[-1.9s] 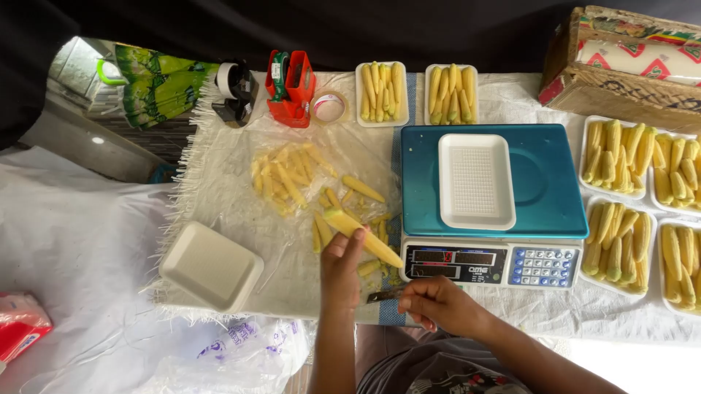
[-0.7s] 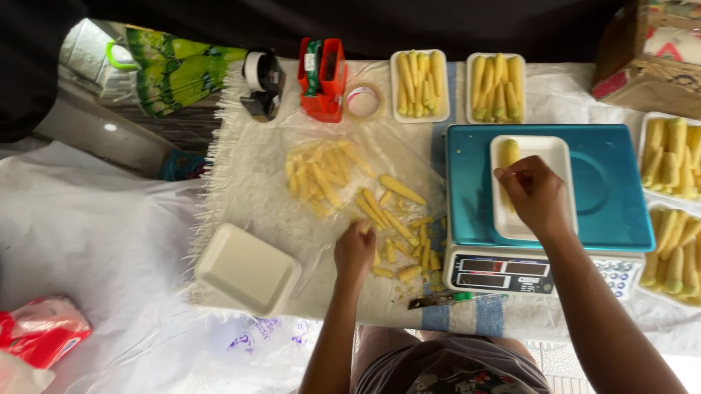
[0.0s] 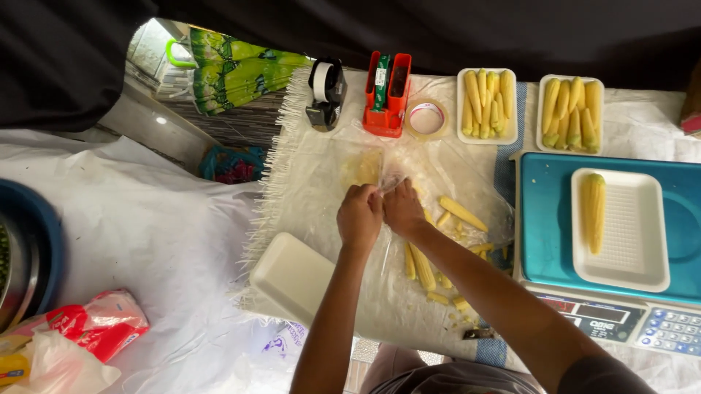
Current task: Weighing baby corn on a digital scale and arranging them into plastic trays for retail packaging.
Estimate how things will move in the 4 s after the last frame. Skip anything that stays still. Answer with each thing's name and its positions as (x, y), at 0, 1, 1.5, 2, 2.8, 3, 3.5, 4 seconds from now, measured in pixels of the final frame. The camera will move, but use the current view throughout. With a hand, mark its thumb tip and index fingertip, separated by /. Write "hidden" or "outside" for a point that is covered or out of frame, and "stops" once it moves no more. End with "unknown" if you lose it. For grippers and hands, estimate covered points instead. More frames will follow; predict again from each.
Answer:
thick pale baby corn cob: hidden hidden (403, 228) (439, 244) (460, 269) (465, 269) (468, 255) (472, 253)
left hand: (377, 193)/(376, 193) (366, 199)/(365, 198) (368, 203)/(366, 197) (425, 251)/(434, 236) (457, 265)/(458, 246) (466, 281)/(457, 248) (469, 264)/(454, 233) (476, 267)/(458, 242)
right hand: (385, 205)/(386, 188) (367, 215)/(372, 209) (419, 247)/(425, 228) (451, 242)/(459, 221) (497, 270)/(486, 261) (475, 317)/(470, 302) (478, 317)/(472, 326) (481, 297)/(461, 293)

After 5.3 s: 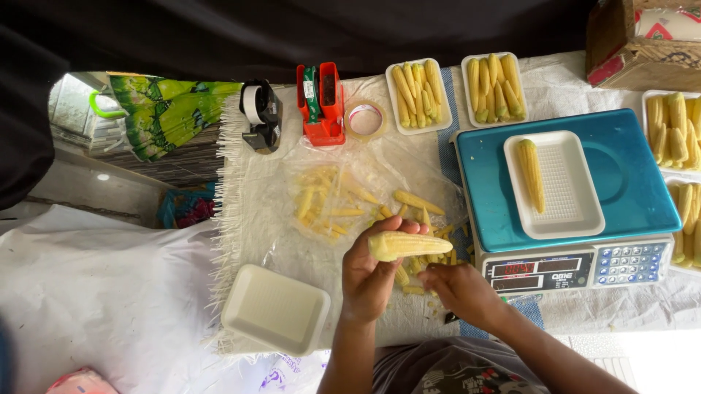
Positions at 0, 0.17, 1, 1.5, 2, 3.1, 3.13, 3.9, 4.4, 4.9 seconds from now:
thick pale baby corn cob: (409, 245) (410, 246) (429, 248) (555, 163) (542, 162) stops
long baby corn cob: hidden hidden hidden (396, 224) (396, 224) (427, 252) (425, 255) (524, 205) (574, 181) (571, 180)
left hand: (396, 253)/(398, 221) (400, 254)/(405, 225) (412, 234)/(414, 231) (334, 228)/(355, 248) (361, 230)/(369, 240) (414, 274)/(416, 257) (413, 276)/(415, 260) (460, 288)/(445, 255) (447, 284)/(445, 264) (439, 280)/(438, 264)
right hand: (424, 272)/(422, 290) (432, 301)/(413, 289) (438, 270)/(435, 256) (553, 169)/(560, 173) (550, 164)/(549, 171) (446, 234)/(438, 233) (454, 231)/(446, 231) (519, 228)/(521, 229) (564, 195)/(578, 191) (567, 195)/(579, 189)

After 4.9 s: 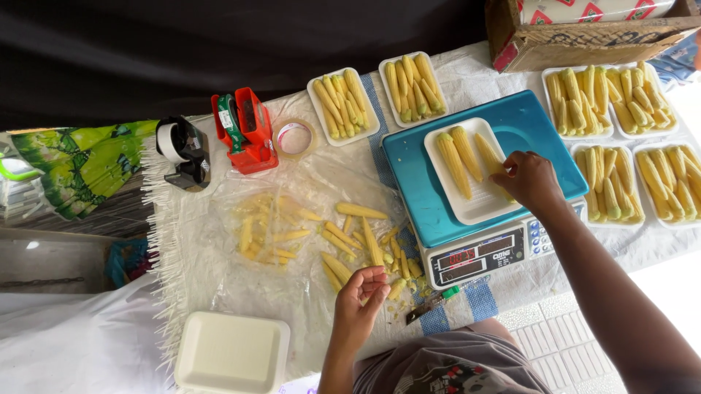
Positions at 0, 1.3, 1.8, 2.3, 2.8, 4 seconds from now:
long baby corn cob: (493, 164) (315, 275) (315, 272) stops
tapered baby corn cob: (372, 243) (372, 243) (362, 259) (357, 272) (483, 157) (479, 155)
left hand: (386, 287)/(384, 271) (327, 280)/(317, 275) (335, 274)/(318, 266) (345, 284)/(344, 275) (390, 249)/(385, 241) (398, 254)/(390, 229)
right hand: (493, 178)/(503, 171) (356, 220)/(356, 206) (361, 236)/(366, 225) (395, 225)/(387, 215) (487, 168)/(492, 159) (402, 235)/(394, 216)

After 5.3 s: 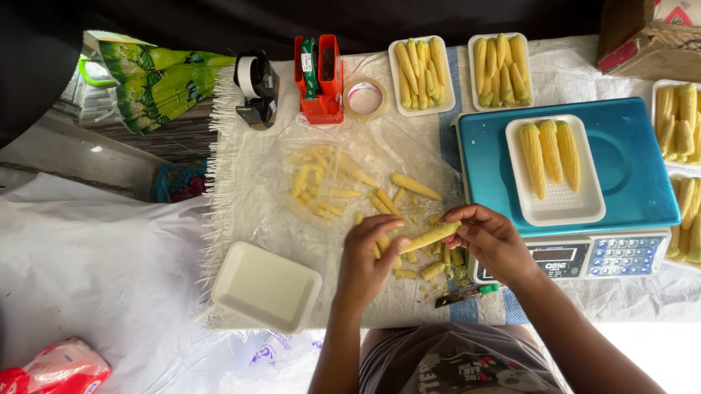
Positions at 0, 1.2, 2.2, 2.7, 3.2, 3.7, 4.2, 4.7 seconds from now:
slender baby corn cob: (429, 238) (432, 244) (427, 240) (413, 234) (402, 244) (412, 238) (397, 243) (404, 244)
left hand: (404, 237)/(405, 223) (420, 238)/(429, 232) (400, 222)/(402, 221) (430, 244)/(426, 243) (380, 223)/(381, 220) (394, 249)/(387, 228) (381, 239)/(386, 230) (388, 241)/(387, 225)
right hand: (460, 228)/(448, 218) (446, 255)/(448, 209) (461, 234)/(458, 227) (447, 236)/(447, 239) (426, 266)/(421, 247) (434, 261)/(432, 240) (437, 237)/(447, 256) (423, 270)/(414, 257)

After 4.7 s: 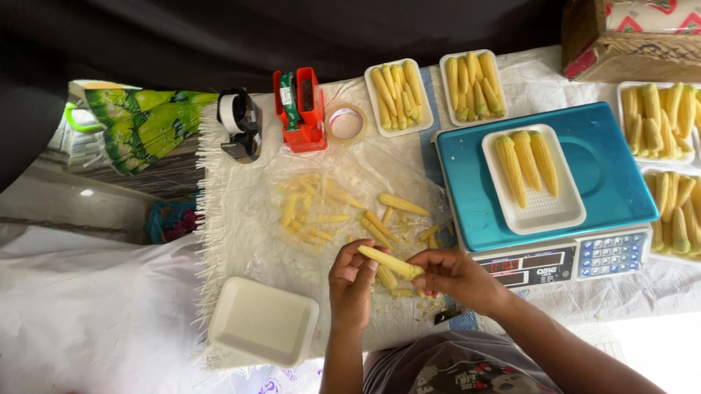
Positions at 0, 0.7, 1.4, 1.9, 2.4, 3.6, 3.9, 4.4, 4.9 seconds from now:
slender baby corn cob: (391, 263) (588, 188) (541, 195) (530, 197) stops
thin baby corn cob: (380, 224) (380, 224) (380, 224) (380, 224) hidden (376, 238) (400, 239) (471, 236) (575, 215)
plump baby corn cob: (403, 205) (403, 205) (403, 205) (403, 205) (403, 205) (456, 236) (435, 247) (510, 244) (599, 236)
left hand: (376, 261)/(374, 245) (375, 253)/(370, 274) (368, 261)/(364, 279) (358, 253)/(354, 265) (391, 211)/(399, 197) (381, 236)/(371, 220) (398, 238)/(394, 219) (395, 208)/(398, 219) (534, 164)/(534, 171)
right hand: (414, 286)/(404, 274) (605, 199)/(610, 182) (551, 213)/(558, 206) (535, 219)/(544, 209) (538, 209)/(545, 197) (440, 244)/(439, 239) (415, 255)/(414, 248) (487, 262)/(489, 249) (577, 240)/(588, 233)

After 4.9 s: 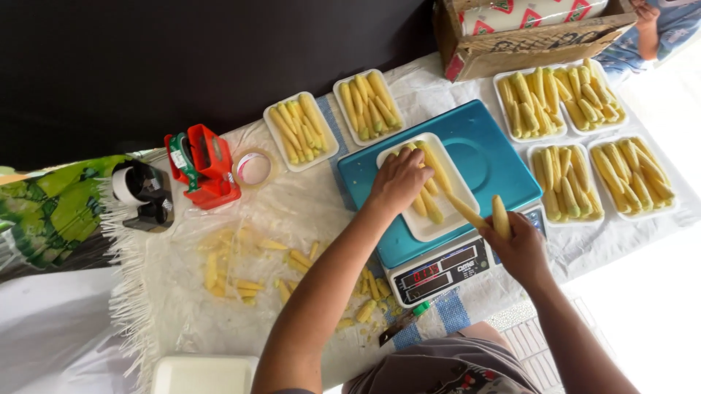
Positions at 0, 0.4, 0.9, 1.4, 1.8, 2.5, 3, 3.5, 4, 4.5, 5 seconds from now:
thin baby corn cob: (467, 211) (466, 208) (459, 205) (470, 208) (464, 207) (441, 188) stops
plump baby corn cob: (501, 221) (504, 217) (492, 221) (507, 220) (497, 216) (459, 198) (453, 196) (456, 172) (440, 159) (465, 169) (445, 243)
left hand: (425, 171)/(427, 176) (427, 168)/(436, 173) (441, 184)/(438, 183) (374, 160)/(383, 152) (436, 165)/(433, 176) (427, 163)/(431, 170) (425, 171)/(434, 177) (399, 168)/(388, 158) (406, 166)/(388, 158) (405, 167)/(389, 159) (406, 158)/(390, 150)
right hand: (478, 232)/(487, 223) (480, 226)/(485, 222) (470, 226)/(472, 220) (481, 229)/(488, 224) (478, 227)/(484, 220) (452, 206)/(462, 201) (447, 207)/(453, 197) (450, 186)/(455, 173) (435, 174)/(441, 162) (469, 184)/(461, 162) (450, 262)/(441, 239)

